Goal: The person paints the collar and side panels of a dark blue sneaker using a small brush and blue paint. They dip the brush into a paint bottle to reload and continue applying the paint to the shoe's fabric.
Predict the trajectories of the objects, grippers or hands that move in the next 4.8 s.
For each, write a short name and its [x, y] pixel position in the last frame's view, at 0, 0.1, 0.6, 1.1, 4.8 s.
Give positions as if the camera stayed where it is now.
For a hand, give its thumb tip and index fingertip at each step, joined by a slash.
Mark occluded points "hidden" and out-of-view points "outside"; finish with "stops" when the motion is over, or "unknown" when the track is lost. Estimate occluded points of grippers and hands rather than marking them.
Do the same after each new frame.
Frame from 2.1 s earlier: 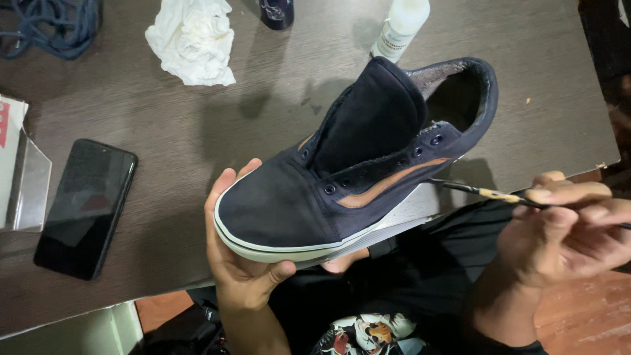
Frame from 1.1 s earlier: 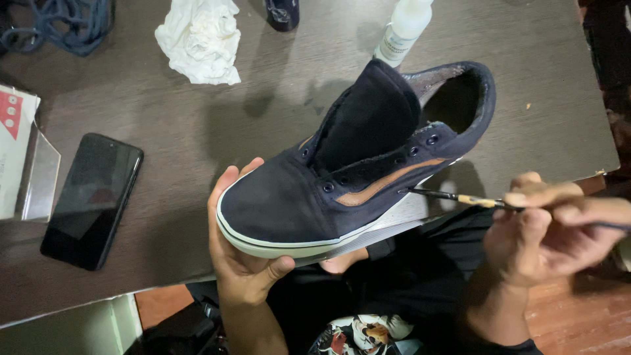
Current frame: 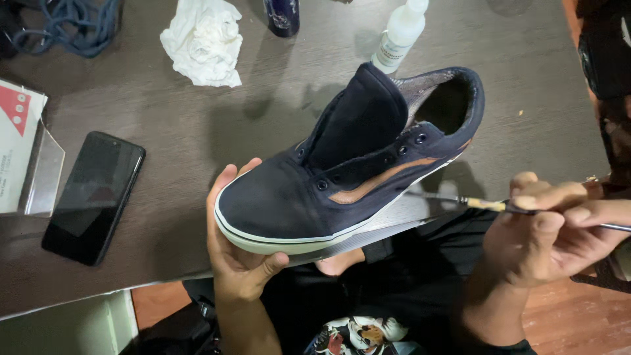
dark blue sneaker: [349, 166] [349, 166] [348, 167] [354, 181] [352, 177]
thin black paintbrush with tape band: [513, 209] [501, 202] [519, 209] [598, 181] hidden
blue paint bottle: [282, 14] [282, 14] [282, 14] [282, 14] [322, 85]
left hand: [285, 259]/[231, 170] [285, 258]/[232, 170] [284, 259]/[230, 170] [289, 254]/[236, 180] [297, 75]/[315, 27]
right hand: [539, 210]/[576, 216] [531, 205]/[566, 210] [547, 208]/[576, 216] [629, 195]/[611, 185] unknown

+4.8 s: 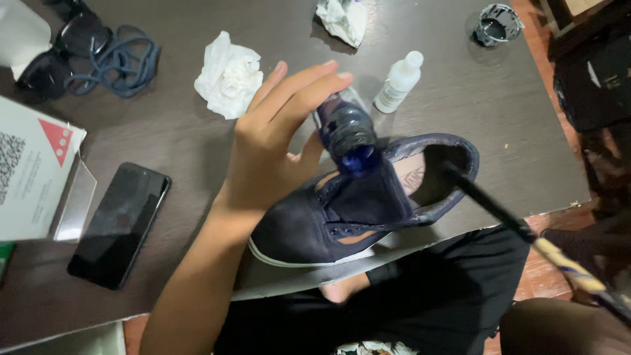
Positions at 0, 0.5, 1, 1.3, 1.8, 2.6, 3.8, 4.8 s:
thin black paintbrush with tape band: hidden hidden [430, 268] [428, 262] [410, 245] [416, 234] [497, 153] [505, 161]
blue paint bottle: [346, 126] [342, 139] [341, 133] [352, 134] [342, 136] [339, 135] [353, 124] [306, 108]
left hand: [324, 118]/[346, 83] [336, 116]/[349, 95] [327, 115]/[342, 91] [340, 113]/[349, 94] [333, 120]/[345, 95] [342, 117]/[349, 94] [337, 119]/[344, 87] [321, 129]/[303, 99]

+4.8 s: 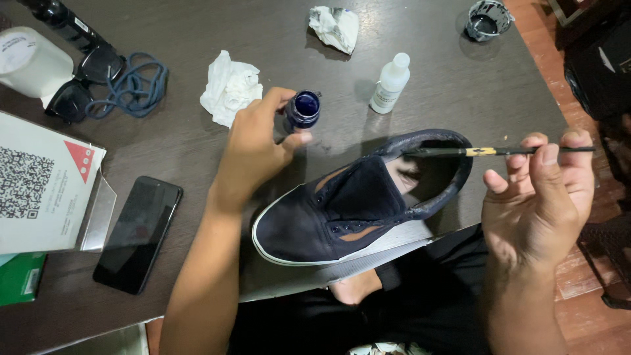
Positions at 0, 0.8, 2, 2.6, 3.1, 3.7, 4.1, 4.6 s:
dark blue sneaker: [361, 199] [361, 199] [365, 189] stops
thin black paintbrush with tape band: [499, 151] [589, 188] [596, 230] [518, 251] [499, 233] [494, 224] [499, 217] [504, 209]
blue paint bottle: [301, 113] [288, 107] stops
left hand: [315, 131]/[298, 104] [273, 196]/[215, 129] [312, 267]/[281, 202] [308, 266]/[278, 201] [312, 270]/[277, 202] [314, 274]/[277, 203] [308, 271]/[272, 204] [301, 275]/[267, 210]
right hand: [546, 150]/[568, 144] [592, 192]/[592, 183] [585, 211]/[603, 241] [614, 282]/[578, 263] [578, 239]/[593, 228] [562, 221]/[582, 207] [555, 211]/[579, 200] [565, 204]/[586, 189]

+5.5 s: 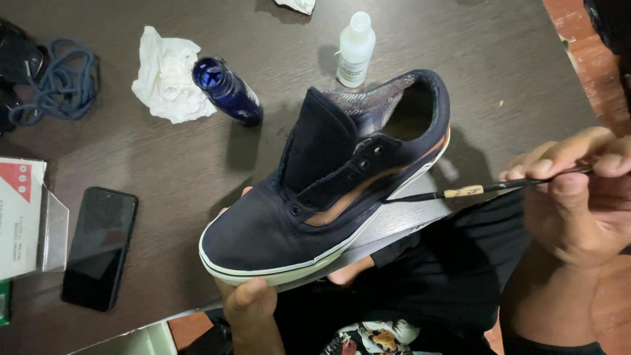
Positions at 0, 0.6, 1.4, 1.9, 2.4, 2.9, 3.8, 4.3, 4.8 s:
thin black paintbrush with tape band: [491, 187] [484, 188] [503, 187] [499, 198] [484, 194] [467, 197] [469, 212] [463, 218] [456, 213]
right hand: [562, 178]/[597, 168] [558, 179]/[593, 176] [590, 181]/[577, 174] [586, 190]/[565, 184] [563, 186]/[569, 174] [542, 195]/[568, 188] [553, 195]/[553, 190] [537, 212]/[564, 206] [517, 205]/[560, 207]

